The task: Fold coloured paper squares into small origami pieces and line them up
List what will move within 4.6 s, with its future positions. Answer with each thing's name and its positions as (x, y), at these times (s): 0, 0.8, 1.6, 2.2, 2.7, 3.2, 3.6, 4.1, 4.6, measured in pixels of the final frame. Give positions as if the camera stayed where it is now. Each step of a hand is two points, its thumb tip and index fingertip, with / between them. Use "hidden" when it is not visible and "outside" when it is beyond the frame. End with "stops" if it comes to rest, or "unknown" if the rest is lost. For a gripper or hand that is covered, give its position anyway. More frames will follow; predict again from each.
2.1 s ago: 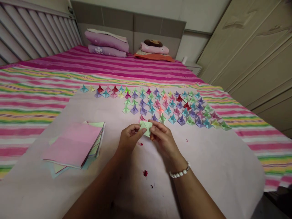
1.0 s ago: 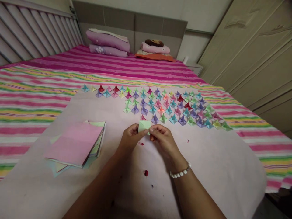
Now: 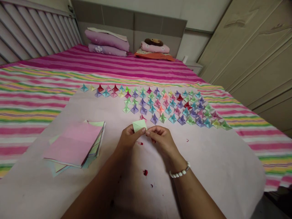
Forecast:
light green origami piece: (140, 126) (142, 133) (151, 133) (150, 131) (151, 131) (148, 127) (147, 128) (148, 129) (146, 127)
left hand: (146, 128)/(143, 130) (145, 128)/(141, 118) (151, 134)/(149, 135) (154, 137)/(148, 134) (152, 136)/(143, 129) (148, 132)/(141, 125) (148, 131)/(143, 125) (145, 131)/(146, 130) (147, 131)/(145, 129)
right hand: (146, 131)/(147, 132) (143, 136)/(148, 136) (148, 129)/(150, 131) (151, 127)/(153, 130) (153, 125)/(154, 129) (150, 129)/(152, 120) (150, 130)/(150, 126) (152, 131)/(152, 128) (150, 131)/(149, 126)

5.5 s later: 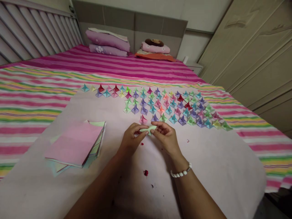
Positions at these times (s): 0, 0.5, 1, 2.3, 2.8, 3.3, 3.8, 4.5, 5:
left hand: (148, 132)/(149, 128) (147, 132)/(148, 133) (146, 128)/(144, 129) (148, 128)/(143, 128) (152, 134)/(149, 128) (145, 134)/(151, 132) (147, 131)/(149, 128) (145, 126)/(143, 129) (145, 127)/(142, 124)
right hand: (151, 130)/(152, 123) (148, 131)/(149, 129) (153, 125)/(150, 127) (151, 129)/(149, 127) (149, 132)/(148, 129) (152, 131)/(150, 129) (152, 126)/(151, 132) (144, 133)/(148, 136) (145, 132)/(150, 138)

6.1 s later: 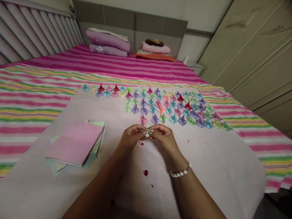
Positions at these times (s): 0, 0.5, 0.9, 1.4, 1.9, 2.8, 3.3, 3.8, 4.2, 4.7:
left hand: (149, 132)/(145, 130) (149, 130)/(146, 131) (149, 132)/(143, 124) (147, 130)/(146, 127) (147, 132)/(149, 127) (148, 130)/(145, 132) (145, 126)/(144, 131) (146, 130)/(148, 129) (146, 132)/(148, 132) (144, 134)/(146, 135)
right hand: (148, 132)/(150, 129) (150, 133)/(150, 131) (149, 132)/(151, 122) (149, 131)/(152, 121) (149, 131)/(154, 121) (149, 131)/(151, 131) (150, 128)/(152, 127) (154, 125)/(155, 128) (151, 127)/(152, 130) (147, 134)/(147, 134)

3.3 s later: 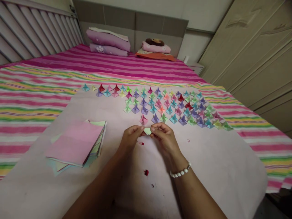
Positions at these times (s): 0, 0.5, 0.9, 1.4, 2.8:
left hand: (145, 126)/(145, 131) (146, 130)/(148, 128) (146, 131)/(148, 131) (144, 134)/(146, 134) (143, 135)/(145, 133)
right hand: (151, 128)/(152, 127) (154, 125)/(155, 128) (151, 127)/(153, 129) (148, 134)/(147, 134) (155, 137)/(149, 135)

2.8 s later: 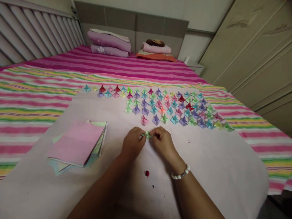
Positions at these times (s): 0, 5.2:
light green origami piece: (147, 135) (90, 93)
pink paper square: (78, 144) (121, 113)
left hand: (144, 135)/(146, 134) (151, 137)/(152, 128)
right hand: (155, 137)/(149, 136) (135, 110)/(139, 113)

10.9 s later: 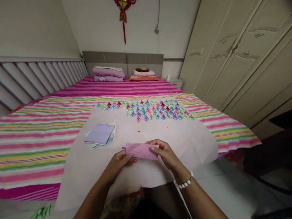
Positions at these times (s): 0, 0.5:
right hand: (150, 148)/(149, 146) (157, 150)/(155, 144)

